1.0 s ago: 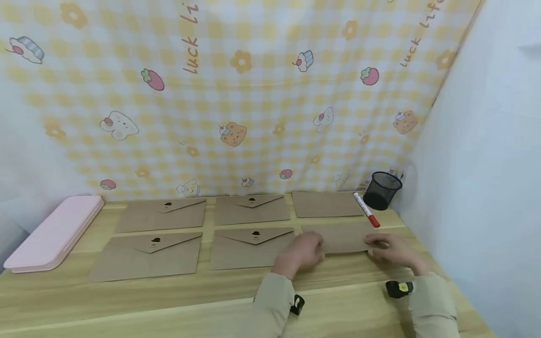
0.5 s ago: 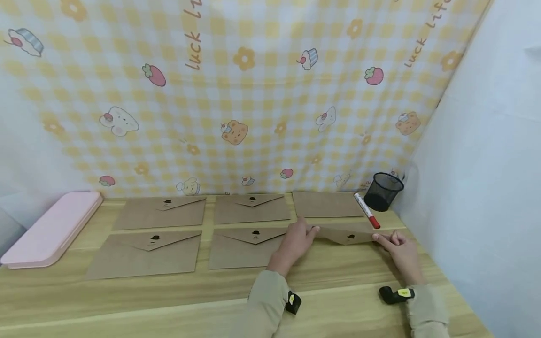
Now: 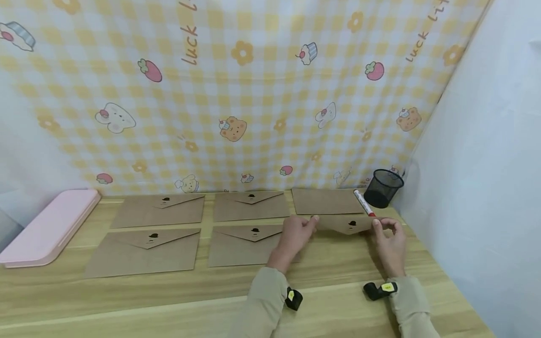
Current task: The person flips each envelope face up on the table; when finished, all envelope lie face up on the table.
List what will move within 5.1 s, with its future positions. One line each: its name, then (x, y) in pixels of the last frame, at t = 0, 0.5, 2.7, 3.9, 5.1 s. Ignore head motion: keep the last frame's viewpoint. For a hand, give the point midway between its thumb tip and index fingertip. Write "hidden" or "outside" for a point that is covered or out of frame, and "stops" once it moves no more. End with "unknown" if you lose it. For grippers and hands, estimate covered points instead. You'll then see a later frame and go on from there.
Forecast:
brown paper envelope: (345, 225) (343, 223) (334, 237) stops
left hand: (314, 229) (315, 227) (297, 209) (294, 193) (296, 200)
right hand: (378, 223) (377, 216) (345, 209) (347, 190) (333, 199)

